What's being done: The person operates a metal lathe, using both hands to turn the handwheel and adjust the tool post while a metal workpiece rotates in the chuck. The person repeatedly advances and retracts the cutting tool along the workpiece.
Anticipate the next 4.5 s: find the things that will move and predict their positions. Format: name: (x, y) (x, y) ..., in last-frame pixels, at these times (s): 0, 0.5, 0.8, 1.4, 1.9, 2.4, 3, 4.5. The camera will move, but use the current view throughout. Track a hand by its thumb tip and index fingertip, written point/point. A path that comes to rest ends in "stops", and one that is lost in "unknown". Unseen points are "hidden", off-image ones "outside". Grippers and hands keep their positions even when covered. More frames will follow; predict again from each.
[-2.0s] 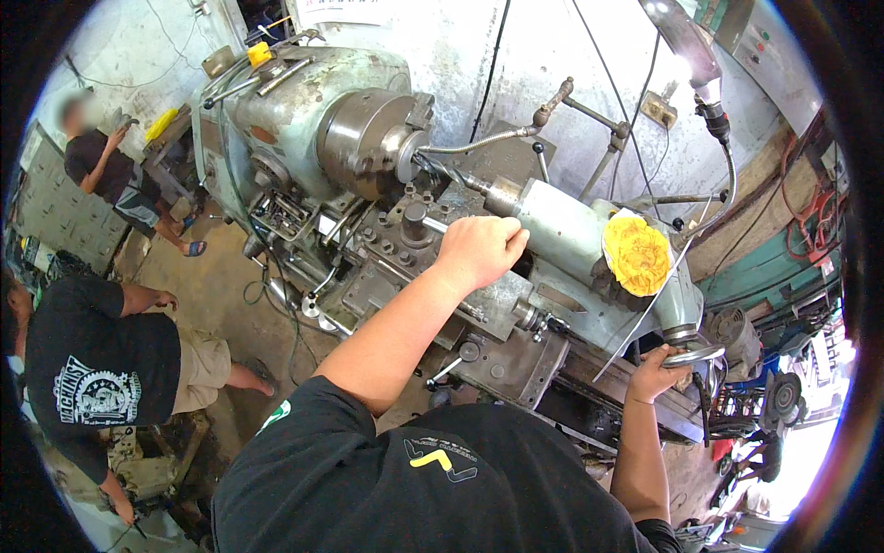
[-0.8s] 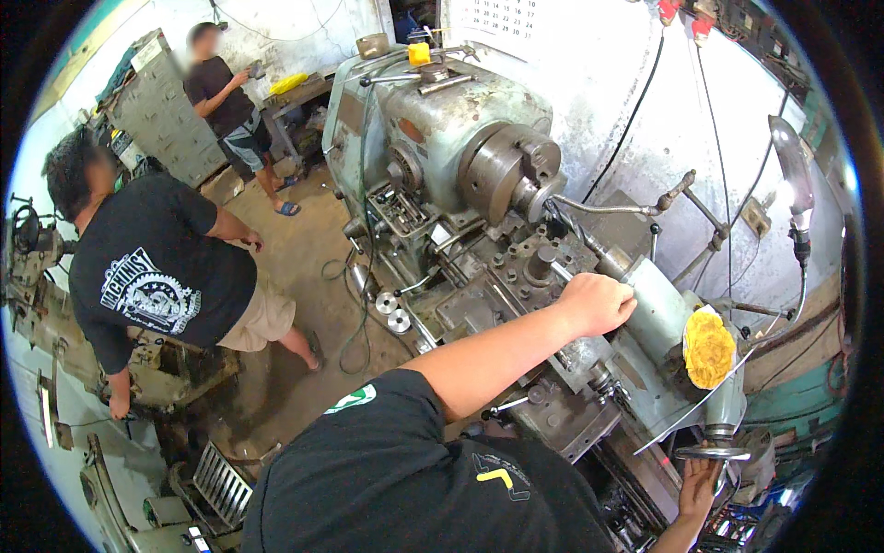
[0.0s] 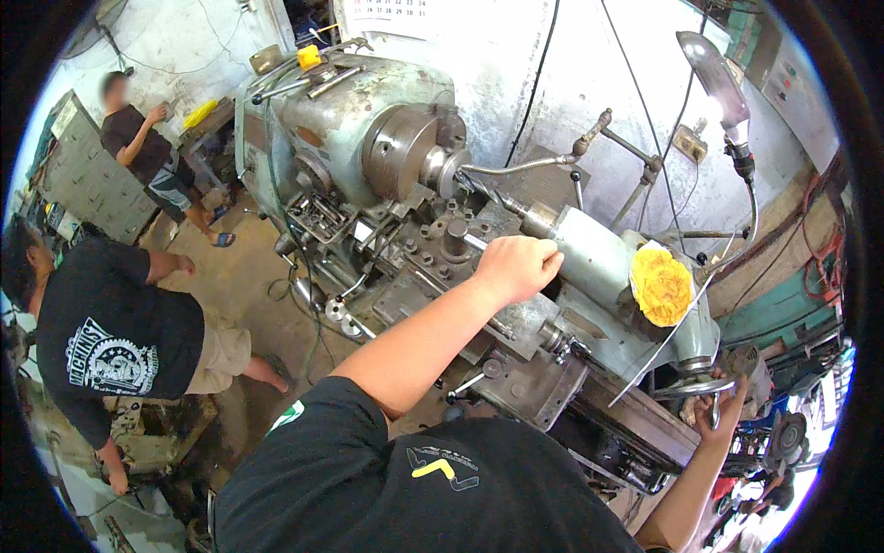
right hand: (737, 378)/(720, 373) (736, 372)/(735, 369) (736, 368)/(733, 373) (737, 364)/(734, 371) (728, 367)/(721, 371) (720, 369)/(714, 372) (704, 373)/(709, 369) (689, 373)/(700, 368)

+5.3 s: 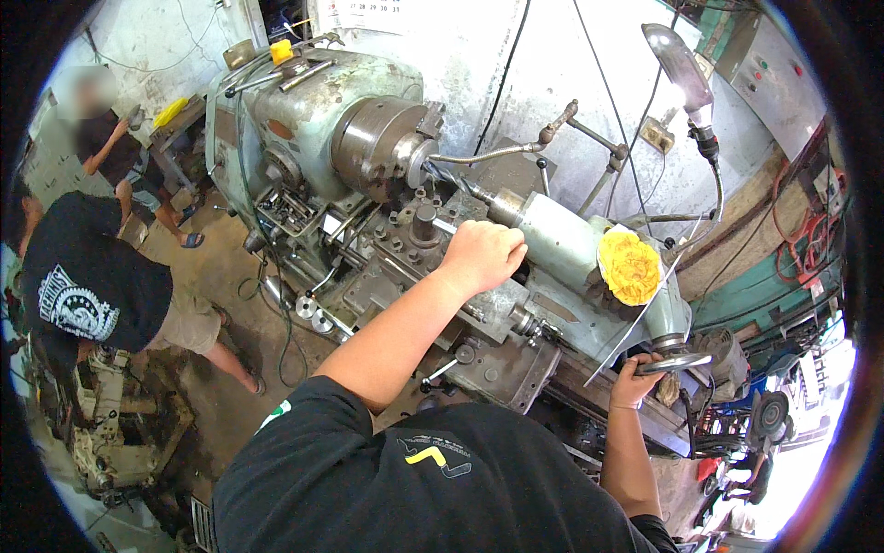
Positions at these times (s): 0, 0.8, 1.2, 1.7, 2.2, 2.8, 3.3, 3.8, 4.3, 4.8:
silver tailstock handwheel: (673, 364) (664, 365) (657, 361) stops
left hand: (521, 248)/(510, 247) (517, 243)/(503, 248) (508, 236)/(493, 239) (500, 222)/(477, 234) (495, 224)/(476, 221) unknown
right hand: (634, 358)/(654, 352) (618, 368)/(629, 356) (609, 366)/(617, 359) (683, 364)/(670, 351) (682, 329)/(668, 331) (665, 337)/(663, 335) (656, 338)/(661, 337) (620, 351)/(643, 347) (621, 350)/(644, 347) (609, 354)/(633, 351)

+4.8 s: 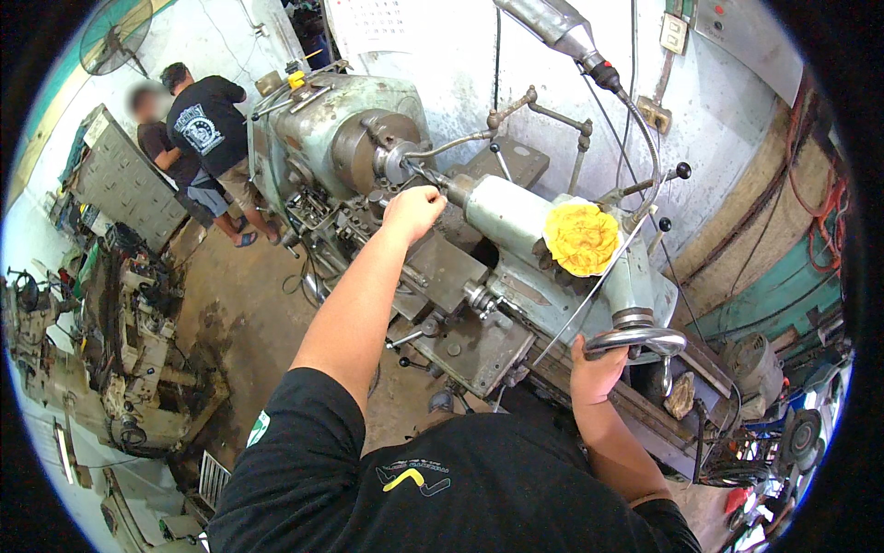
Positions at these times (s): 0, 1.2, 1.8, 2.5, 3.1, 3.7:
right hand: (578, 338)/(607, 337) (665, 309)/(661, 320) (644, 312)/(644, 314) (644, 312)/(644, 314) (619, 317)/(624, 316) (599, 321)/(609, 314)

